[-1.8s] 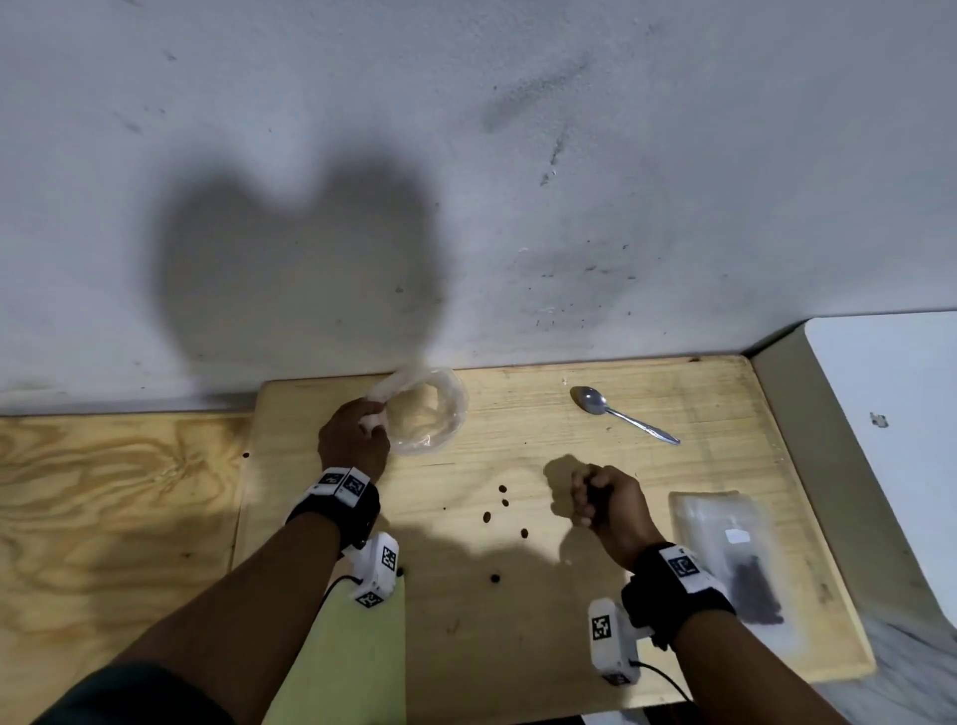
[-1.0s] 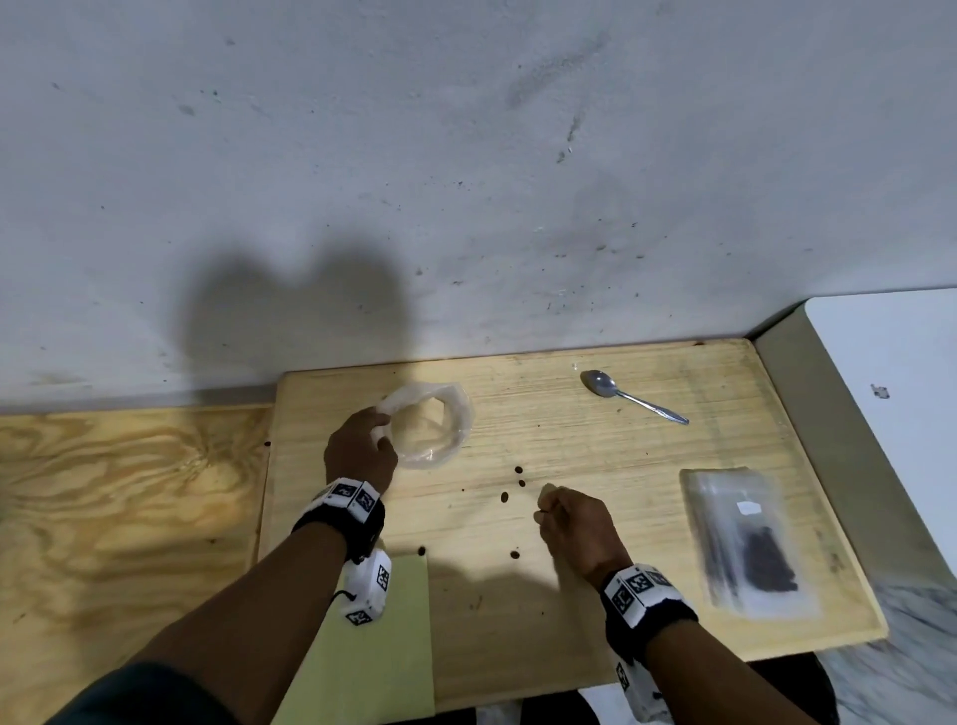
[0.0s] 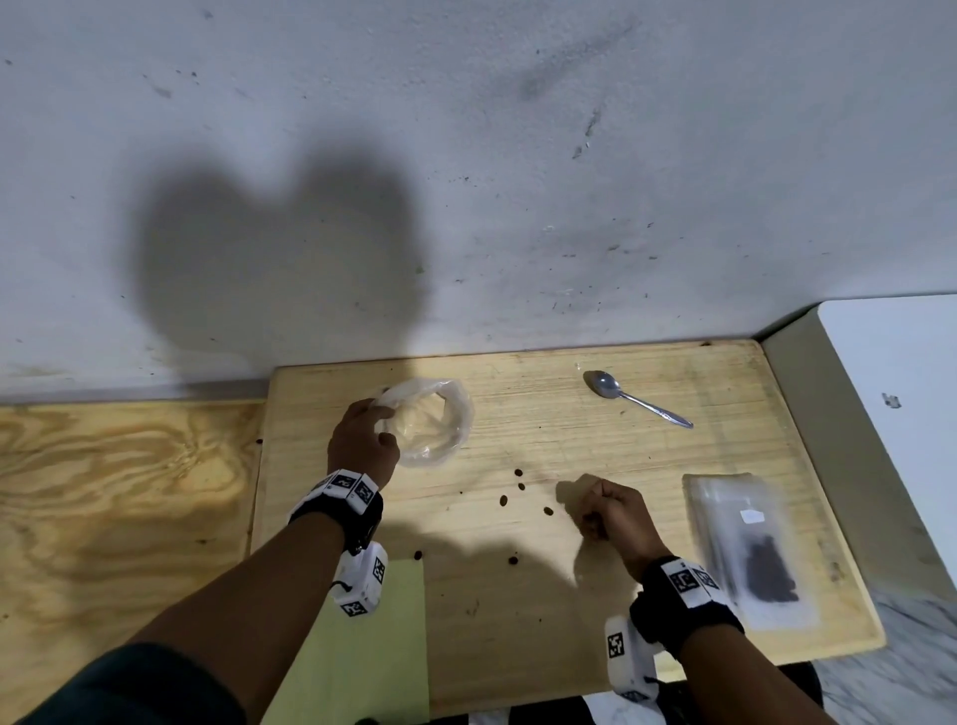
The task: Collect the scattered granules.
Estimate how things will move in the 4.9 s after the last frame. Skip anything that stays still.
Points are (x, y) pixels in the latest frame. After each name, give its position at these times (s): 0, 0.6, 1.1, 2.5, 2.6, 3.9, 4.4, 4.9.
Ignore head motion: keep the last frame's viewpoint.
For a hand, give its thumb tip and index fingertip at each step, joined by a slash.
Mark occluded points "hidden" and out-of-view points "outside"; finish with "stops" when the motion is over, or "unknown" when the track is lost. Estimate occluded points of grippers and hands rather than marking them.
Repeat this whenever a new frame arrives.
clear plastic container: (426, 422) (424, 418) (424, 420) (409, 420) (408, 420) (404, 423) (417, 464) (383, 504)
left hand: (380, 440)/(392, 418) (389, 423)/(393, 417) (379, 430)/(376, 384) (367, 405)/(368, 384) (365, 407)/(368, 384) (362, 406)/(365, 383) (369, 451)/(371, 426) (331, 500)/(331, 472)
right hand: (588, 515)/(593, 515) (549, 523)/(550, 517) (572, 493)/(553, 488) (545, 460)/(547, 487) (569, 458)/(567, 484) (550, 465)/(555, 478) (527, 537)/(523, 544) (511, 563)/(507, 561)

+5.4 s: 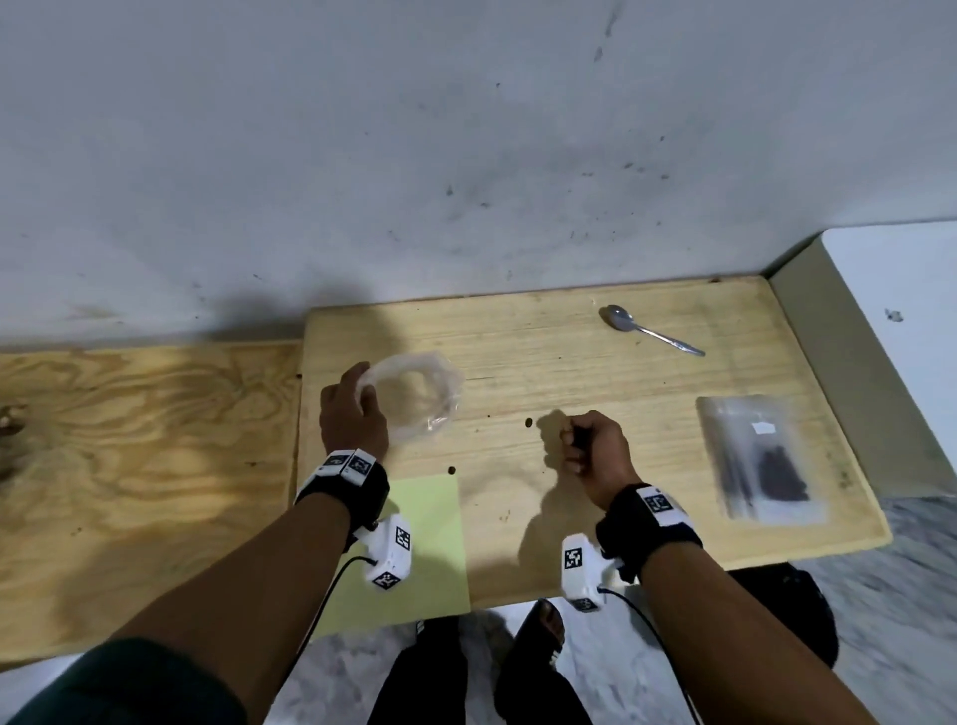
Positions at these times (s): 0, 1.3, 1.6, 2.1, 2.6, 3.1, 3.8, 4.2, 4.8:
clear plastic container: (411, 398) (398, 398) (400, 407) (365, 425) (348, 419) (408, 411) (893, 631) (934, 670) (817, 615)
handful of dark granules: (582, 438) hidden (565, 448) (569, 448) (572, 449) (576, 449) outside outside hidden
left hand: (365, 389)/(365, 364) (352, 388)/(354, 365) (351, 395)/(353, 372) (314, 419)/(317, 395) (298, 412)/(298, 388) (361, 399)/(365, 373) (851, 574)/(864, 550) (899, 622)/(899, 601) (803, 577)/(801, 565)
right hand: (576, 424)/(570, 432) (544, 428)/(542, 442) (555, 428)/(555, 441) (444, 478)/(448, 456) (453, 468)/(461, 478) (573, 422)/(568, 442) outside outside (850, 682)/(855, 681)

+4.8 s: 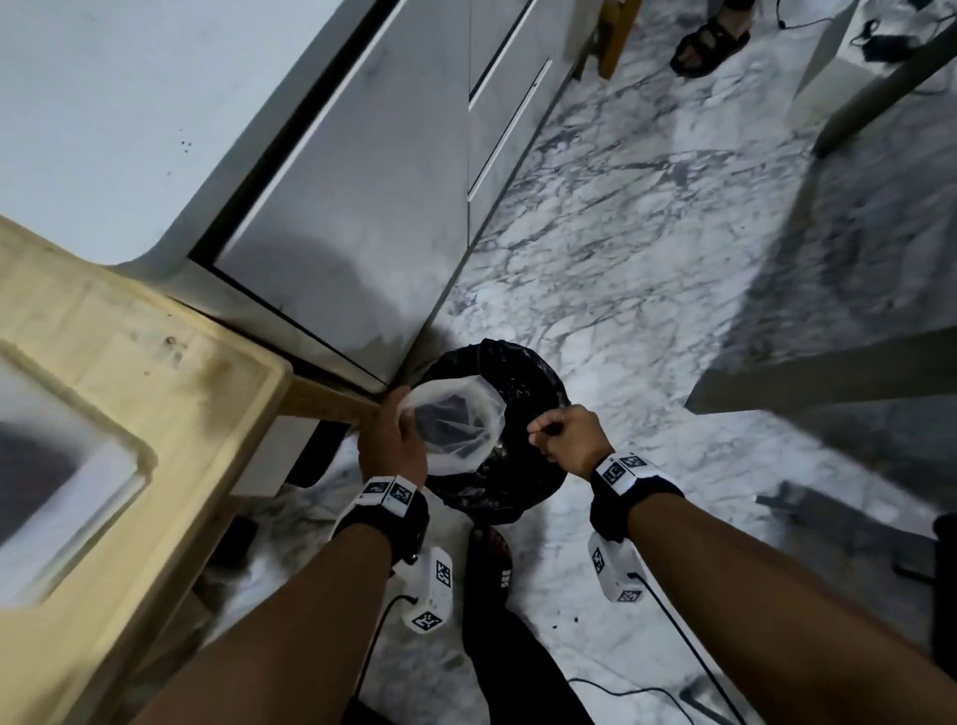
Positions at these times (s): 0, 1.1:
clear plastic container: (453, 423) (484, 408)
left hand: (406, 408)/(405, 390) (444, 401)/(433, 383)
right hand: (534, 438)/(533, 436) (563, 450)/(559, 430)

